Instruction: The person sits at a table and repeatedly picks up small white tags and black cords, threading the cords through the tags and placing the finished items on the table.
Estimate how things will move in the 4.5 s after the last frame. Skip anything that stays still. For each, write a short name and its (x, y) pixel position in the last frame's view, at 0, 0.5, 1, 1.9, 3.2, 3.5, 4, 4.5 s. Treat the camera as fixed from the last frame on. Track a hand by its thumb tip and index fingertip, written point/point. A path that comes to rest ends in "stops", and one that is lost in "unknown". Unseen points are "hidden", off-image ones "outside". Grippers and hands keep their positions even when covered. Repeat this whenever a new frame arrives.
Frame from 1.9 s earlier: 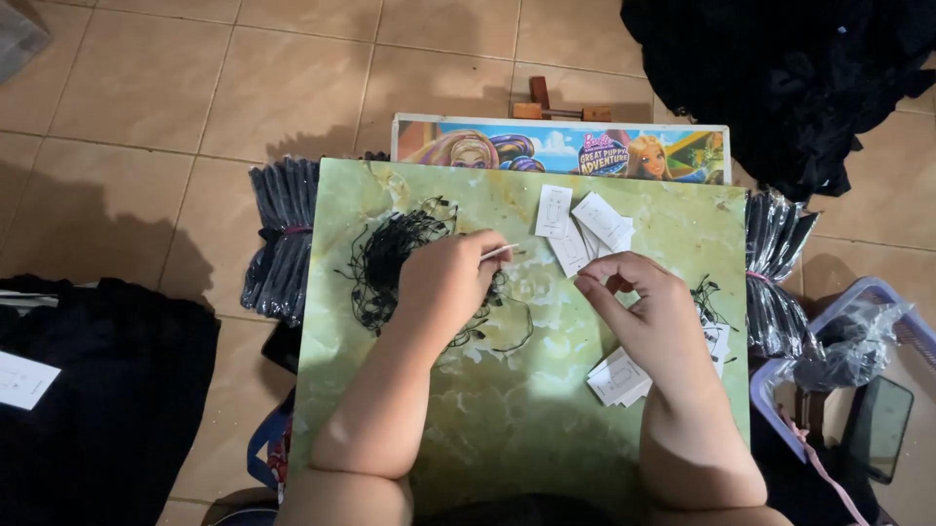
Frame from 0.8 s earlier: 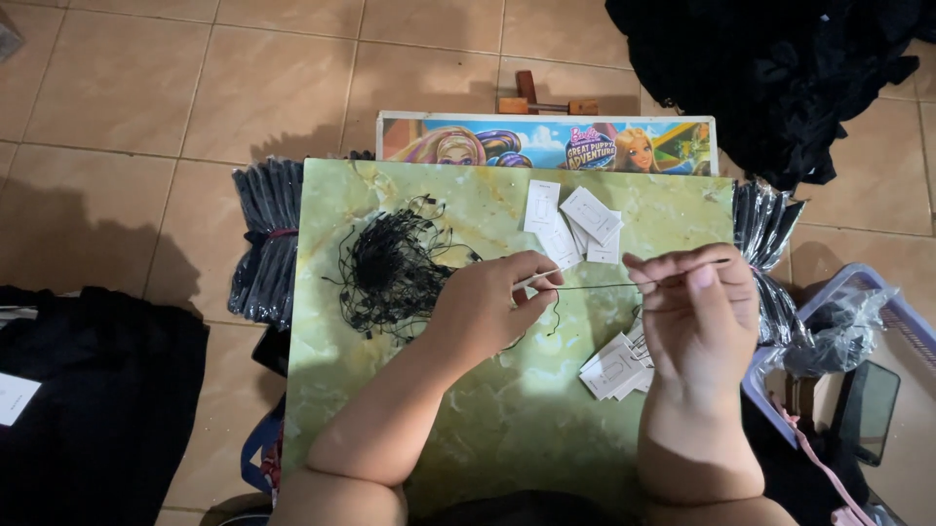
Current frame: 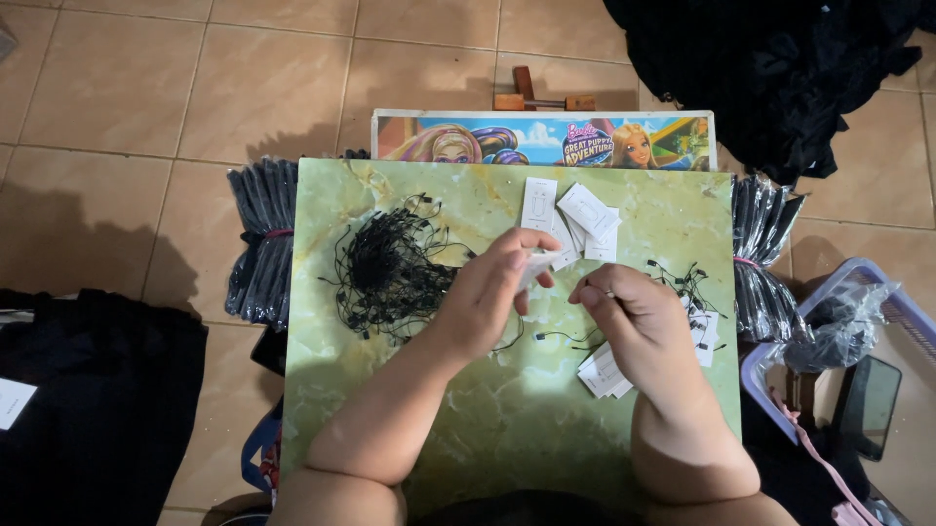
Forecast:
white paper tag: (535, 267) (572, 289) (578, 299) (562, 337) (580, 302) (623, 352) (613, 374) (613, 374)
black cord: (603, 294) (598, 295) (591, 294) (606, 311) (636, 283) (679, 324) (664, 327) hidden
black cord: (563, 336) (563, 336) (563, 336) (563, 336) (563, 336) (580, 340) (594, 344) (569, 358)
left hand: (517, 255)/(554, 251) (564, 290)/(594, 270) (562, 311)/(583, 286) (566, 321)/(573, 315) (583, 312)/(602, 285) (619, 364)/(642, 320) (580, 343)/(586, 319) (567, 340)/(559, 338)
right hand: (585, 289)/(575, 299) (581, 295)/(582, 321) (578, 296)/(582, 320) (566, 332)/(584, 320) (630, 282)/(616, 280) (705, 317)/(699, 315) (675, 323)/(683, 303) (591, 351)/(587, 342)

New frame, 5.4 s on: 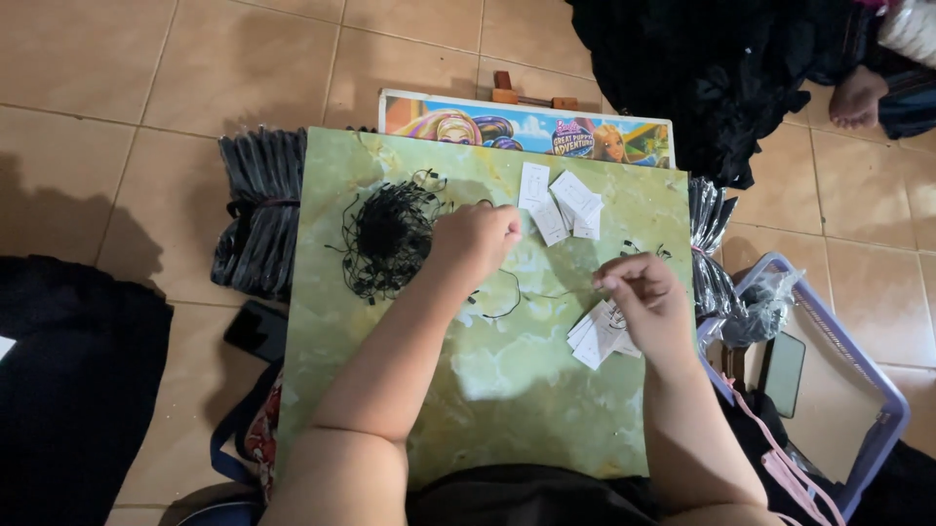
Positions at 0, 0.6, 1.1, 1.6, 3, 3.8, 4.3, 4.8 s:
white paper tag: (534, 186) (538, 183) (562, 180) (604, 220) (615, 215) (612, 241) (604, 279) (584, 264)
black cord: (563, 292) hidden hidden hidden (604, 235) (622, 244) (606, 278) (596, 258)
left hand: (510, 237)/(509, 235) (518, 194)/(514, 190) (520, 187)/(517, 171) (596, 241)/(617, 195) (591, 232)/(609, 216) (604, 268)/(609, 227) (600, 283)/(601, 274) (584, 249)/(585, 246)
right hand: (606, 278)/(608, 277) (537, 213)/(550, 186) (582, 169)/(580, 171) (625, 229)/(610, 217) (605, 233)/(607, 234) (609, 247)/(615, 236) (601, 282)/(608, 279) (597, 271)/(595, 252)

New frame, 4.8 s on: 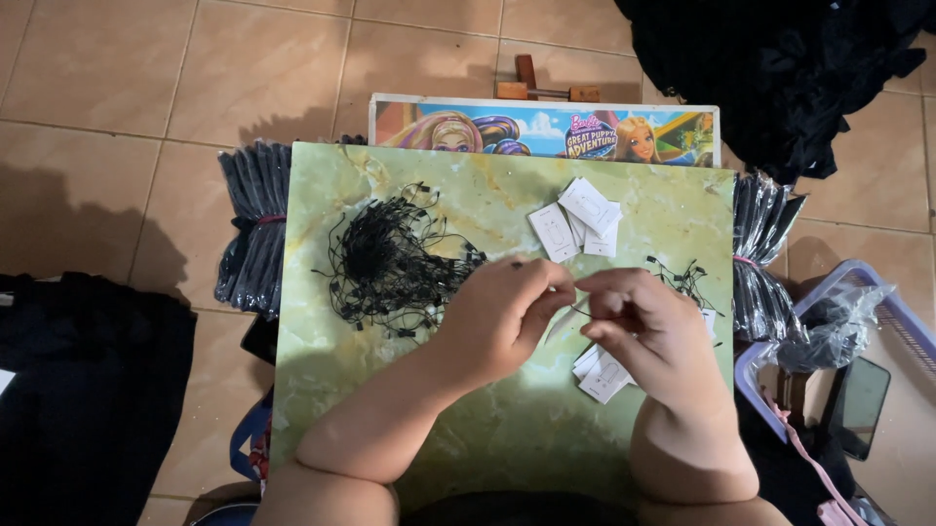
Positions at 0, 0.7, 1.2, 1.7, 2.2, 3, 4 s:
white paper tag: (562, 320) (586, 289) (630, 355) (627, 350) (586, 377) stops
white paper tag: hidden hidden hidden hidden (604, 235) (471, 243) (516, 256)
black cord: (579, 310) (643, 275) (691, 327) (661, 315) hidden hidden hidden
black cord: (506, 335) (506, 335) (506, 335) (506, 335) (506, 335) (506, 335) (579, 308)
left hand: (567, 297)/(567, 294) (578, 306)/(597, 261) (614, 375)/(642, 325) (610, 368)/(620, 318) (471, 267)/(473, 236) (477, 262)/(482, 243) (485, 252)/(542, 224)
right hand: (582, 324)/(582, 299) (600, 272)/(590, 269) (720, 325)/(714, 327) (664, 295)/(674, 286) (600, 238)/(621, 217) (520, 300)/(533, 253) (593, 302)/(581, 308)

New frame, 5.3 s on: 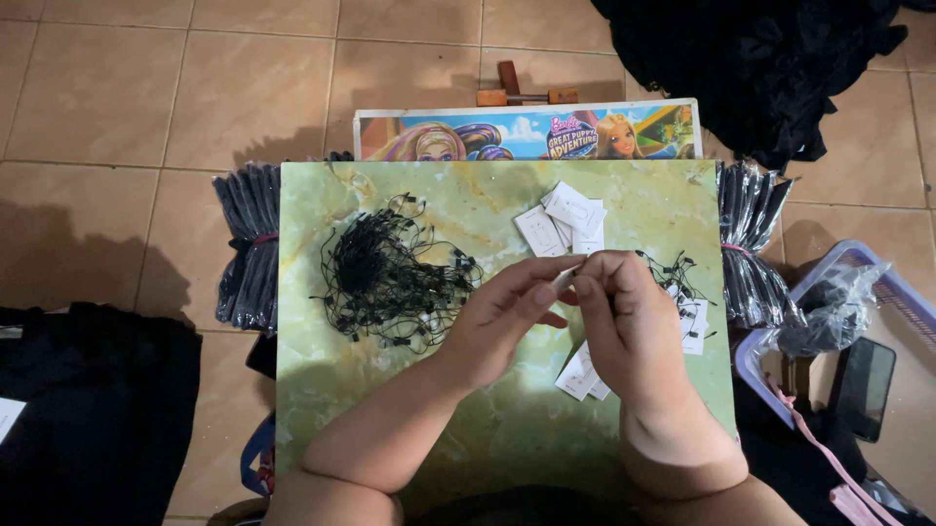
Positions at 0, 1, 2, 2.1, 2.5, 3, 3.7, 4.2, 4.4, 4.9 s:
white paper tag: (569, 275) (550, 319) (518, 305) (509, 303) (546, 327) (550, 284) (616, 348) (611, 352) (598, 381) (598, 381)
black cord: (576, 278) (561, 313) (541, 313) (533, 308) (542, 312) (578, 272) (663, 320) (646, 317) hidden hidden
left hand: (551, 290)/(579, 262) (554, 324)/(556, 311) (533, 299)/(535, 316) (517, 292)/(521, 303) (538, 296)/(532, 299) (548, 299)/(567, 263) (600, 364)/(614, 335) (601, 367)/(611, 325) (603, 360)/(606, 330) (467, 278)/(470, 258)
right hand: (584, 280)/(580, 287) (571, 310)/(567, 313) (548, 316)/(558, 312) (547, 312)/(554, 309) (534, 316)/(546, 327) (593, 260)/(576, 274) (689, 306)/(688, 306) (640, 293)/(653, 275) (598, 250)/(610, 232) (604, 228)/(628, 212)

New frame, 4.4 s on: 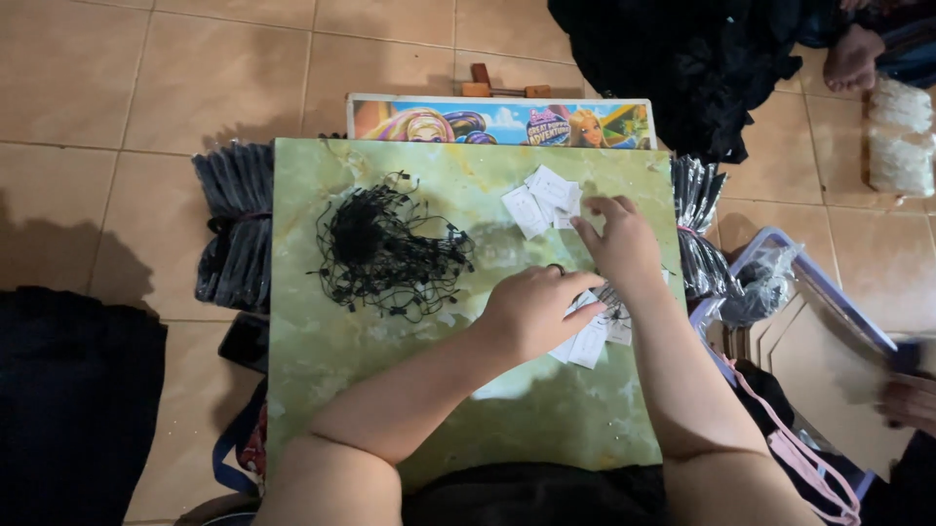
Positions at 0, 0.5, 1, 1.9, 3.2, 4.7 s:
white paper tag: hidden (585, 193) (512, 225) (425, 173) (454, 190) (526, 227)
black cord: hidden hidden hidden (469, 241) (480, 244) (572, 231)
left hand: (594, 306)/(593, 284) (490, 214)/(492, 196) (513, 249)/(516, 201) (436, 180)/(419, 146) (481, 191)/(484, 170) (562, 252)/(555, 238)
right hand: (577, 221)/(586, 207) (581, 204)/(601, 190) (533, 237)/(524, 215) (478, 237)/(470, 236) (472, 248)/(473, 246) (590, 231)/(587, 233)

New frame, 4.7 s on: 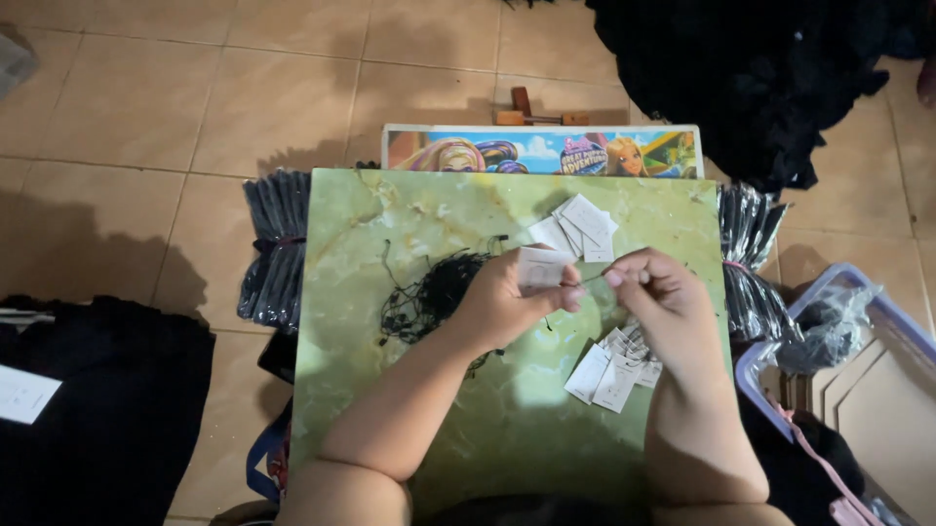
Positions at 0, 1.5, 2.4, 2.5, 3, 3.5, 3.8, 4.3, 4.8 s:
white paper tag: (543, 270) (548, 265) (594, 280) (596, 280) (588, 296) (591, 295) (597, 293) (588, 306) (610, 300)
black cord: (591, 278) (605, 270) (602, 277) (602, 276) (602, 282) (605, 282) (616, 279) (617, 287) (624, 300)
left hand: (580, 299)/(572, 284) (532, 248)/(572, 251) (582, 285)/(609, 261) (585, 289)/(609, 262) (580, 286)/(609, 271) (583, 292)/(605, 271) (601, 310)/(614, 276) (605, 327)/(613, 290) (598, 312)/(615, 285)
right hand: (610, 278)/(606, 281) (614, 267)/(606, 273) (609, 278)/(610, 288) (609, 278)/(611, 288) (599, 288)/(610, 285) (607, 286)/(609, 285) (612, 287)/(618, 267) (617, 303)/(622, 286) (613, 301)/(626, 294)

